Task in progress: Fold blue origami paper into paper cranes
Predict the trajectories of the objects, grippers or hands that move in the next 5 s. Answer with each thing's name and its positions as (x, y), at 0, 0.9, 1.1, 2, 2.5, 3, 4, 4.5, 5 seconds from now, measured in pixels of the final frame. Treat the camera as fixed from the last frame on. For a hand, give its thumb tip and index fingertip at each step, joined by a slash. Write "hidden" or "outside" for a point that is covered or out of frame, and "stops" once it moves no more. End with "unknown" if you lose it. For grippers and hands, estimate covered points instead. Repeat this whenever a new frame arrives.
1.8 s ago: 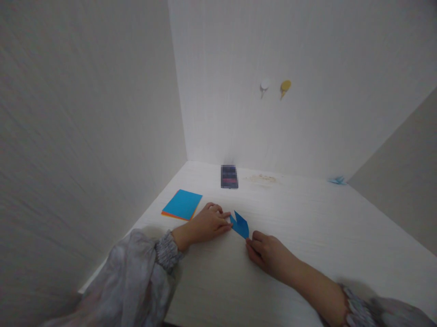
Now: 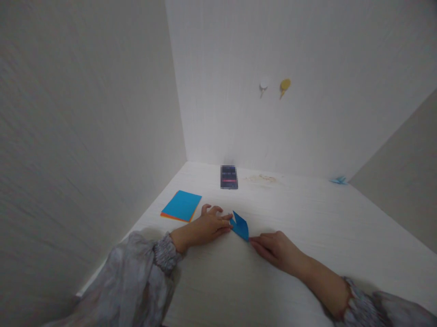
folded blue origami paper: (240, 227) (239, 232) (239, 234) stops
left hand: (229, 230)/(233, 228) (237, 239)/(239, 230) (238, 242)/(240, 233) (237, 249)/(243, 241) (237, 250)/(242, 236) (237, 250)/(246, 242) (237, 252)/(247, 243) (239, 246)/(246, 240) (240, 248)/(245, 241)
right hand: (255, 243)/(249, 243) (249, 232)/(240, 228) (248, 232)/(242, 230) (246, 234)/(243, 236) (246, 239)/(239, 235) (248, 242)/(240, 235) (246, 242)/(241, 238) (244, 243)/(238, 238) (245, 246)/(240, 244)

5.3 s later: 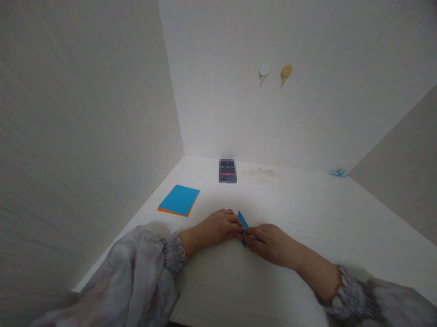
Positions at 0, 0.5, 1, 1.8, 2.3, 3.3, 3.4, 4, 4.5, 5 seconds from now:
right hand: (247, 242)/(243, 241) (249, 246)/(247, 246) (251, 248)/(250, 247) (258, 256)/(248, 250) (255, 258)/(247, 252) stops

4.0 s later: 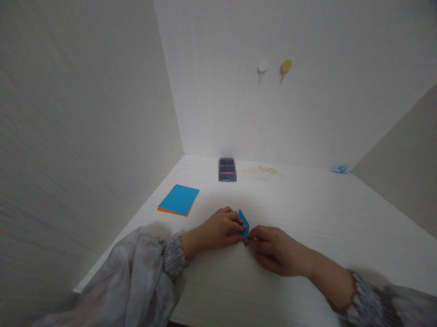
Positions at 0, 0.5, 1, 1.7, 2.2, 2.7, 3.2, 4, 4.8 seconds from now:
left hand: (245, 240)/(246, 235) (245, 241)/(247, 235) (245, 241)/(247, 233) (244, 241)/(246, 232) (241, 242)/(247, 232) (241, 242)/(248, 231) (240, 243)/(249, 227) stops
right hand: (259, 256)/(245, 249) (258, 258)/(245, 251) (258, 256)/(246, 252) (258, 258)/(244, 251) (256, 261)/(244, 252) (257, 262)/(243, 254) (257, 263)/(242, 253) (257, 265)/(243, 252) (259, 266)/(244, 261)

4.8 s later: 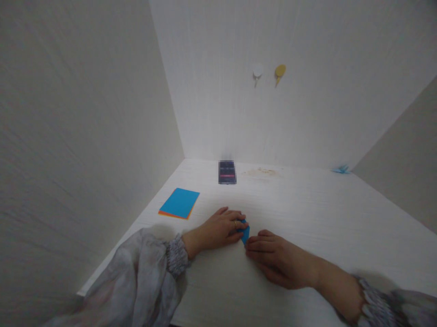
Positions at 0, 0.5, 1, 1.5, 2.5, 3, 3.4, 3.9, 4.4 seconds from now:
left hand: (242, 236)/(250, 228) (242, 237)/(250, 228) (241, 228)/(249, 221) (239, 218)/(245, 212) (232, 221)/(240, 218) (232, 215)/(237, 207) (238, 232)/(247, 230) (234, 226)/(240, 227) (235, 227)/(238, 227)
right hand: (261, 267)/(246, 262) (262, 260)/(244, 251) (257, 263)/(246, 261) (257, 266)/(244, 261) (262, 244)/(258, 247) (264, 243)/(256, 244) (263, 240)/(256, 240) (273, 245)/(266, 244) (256, 231)/(247, 220)

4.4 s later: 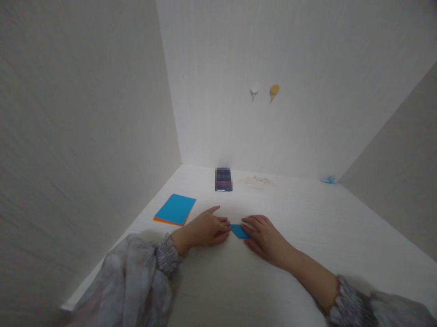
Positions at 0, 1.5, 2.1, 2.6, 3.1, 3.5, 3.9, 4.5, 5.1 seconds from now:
left hand: (228, 235)/(230, 234) (236, 239)/(239, 234) (235, 237)/(242, 235) (235, 236)/(241, 232) (234, 232)/(237, 222) (233, 232)/(238, 226) (232, 230)/(234, 228) stops
right hand: (248, 239)/(240, 227) (246, 234)/(240, 228) (249, 230)/(243, 214) (245, 228)/(242, 218) (245, 228)/(243, 229) (242, 230)/(238, 228) (241, 229)/(236, 227) (243, 231)/(237, 231) (240, 231)/(237, 232)

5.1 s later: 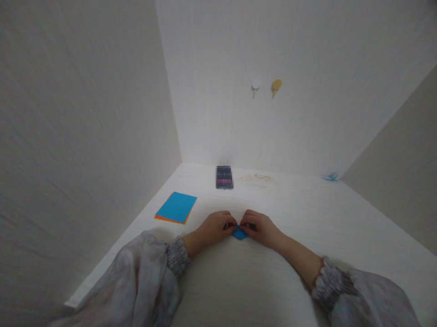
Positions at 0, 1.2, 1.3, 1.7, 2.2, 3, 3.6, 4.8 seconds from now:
right hand: (243, 227)/(240, 229) (249, 232)/(238, 232) stops

